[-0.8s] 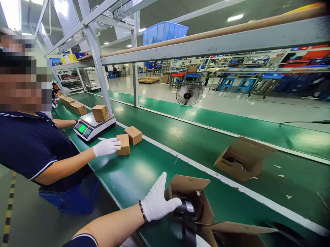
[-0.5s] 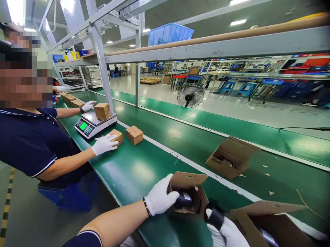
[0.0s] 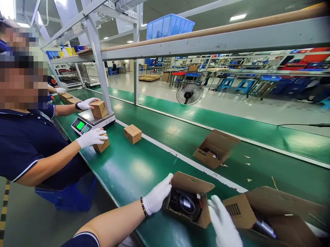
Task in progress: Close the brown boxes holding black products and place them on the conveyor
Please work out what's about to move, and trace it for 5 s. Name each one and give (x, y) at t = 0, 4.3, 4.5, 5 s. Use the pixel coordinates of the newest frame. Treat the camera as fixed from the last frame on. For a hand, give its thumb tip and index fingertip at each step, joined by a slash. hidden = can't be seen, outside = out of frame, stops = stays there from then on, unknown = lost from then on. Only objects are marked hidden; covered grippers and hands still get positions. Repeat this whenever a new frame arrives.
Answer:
brown cardboard box: (189, 200) (136, 142) stops
brown cardboard box: (214, 151) (183, 197) (189, 202) (188, 206)
left hand: (170, 186)/(173, 175) (169, 194)/(166, 178) (174, 196)/(174, 181) (190, 224)/(183, 200)
right hand: (208, 215)/(215, 197) (192, 209)/(200, 194) (191, 208)/(207, 195) (193, 221)/(197, 202)

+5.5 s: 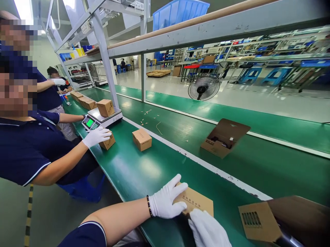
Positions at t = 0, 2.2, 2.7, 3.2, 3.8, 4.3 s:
brown cardboard box: (195, 204) (133, 128) stops
brown cardboard box: (223, 139) (188, 154) (192, 200) (191, 202) (189, 210) (190, 206)
left hand: (184, 210)/(186, 186) (180, 175)/(180, 175) (173, 188)/(170, 173) (181, 202)/(176, 178) (189, 234)/(186, 204) (181, 215)/(180, 185)

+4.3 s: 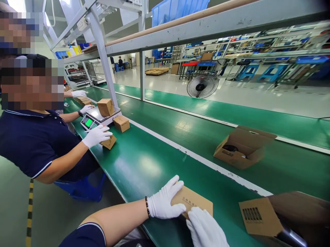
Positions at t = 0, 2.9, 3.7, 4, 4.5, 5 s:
brown cardboard box: (193, 204) (129, 136) stops
brown cardboard box: (241, 150) (189, 201) (187, 203) (184, 211) (186, 208) (186, 204)
left hand: (183, 213)/(182, 183) (177, 198)/(173, 176) (179, 200)/(175, 182) (184, 231)/(182, 202) (176, 210)/(182, 204) (177, 212)/(177, 184)

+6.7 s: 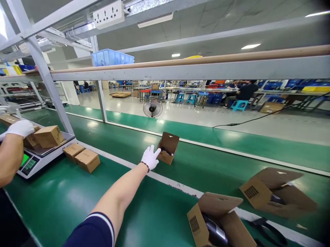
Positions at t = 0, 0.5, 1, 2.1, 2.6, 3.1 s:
brown cardboard box: (167, 149) (153, 156) outside outside outside outside
left hand: (158, 161)/(159, 149) (148, 164)/(147, 160) outside outside/(133, 228) outside outside/(132, 230)

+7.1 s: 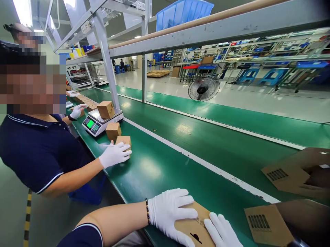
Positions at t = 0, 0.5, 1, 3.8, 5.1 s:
brown cardboard box: (196, 225) (200, 223) (198, 219) (132, 130) (132, 130)
brown cardboard box: (298, 175) (298, 175) (298, 175) (194, 208) (194, 211)
left hand: outside/(192, 216) (188, 227)/(194, 215) (188, 229)/(187, 195) (182, 208)/(176, 182) (182, 221)/(181, 190)

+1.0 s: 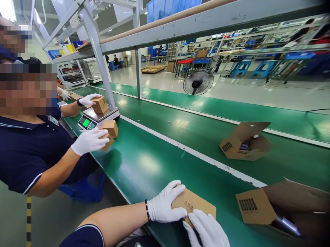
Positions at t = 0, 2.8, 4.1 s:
brown cardboard box: (193, 207) (128, 127) (128, 127)
brown cardboard box: (245, 143) (190, 195) (188, 201)
left hand: (184, 217)/(183, 186) (178, 198)/(172, 175) (179, 210)/(177, 182)
right hand: (190, 225)/(192, 217) (193, 204)/(208, 192) unknown

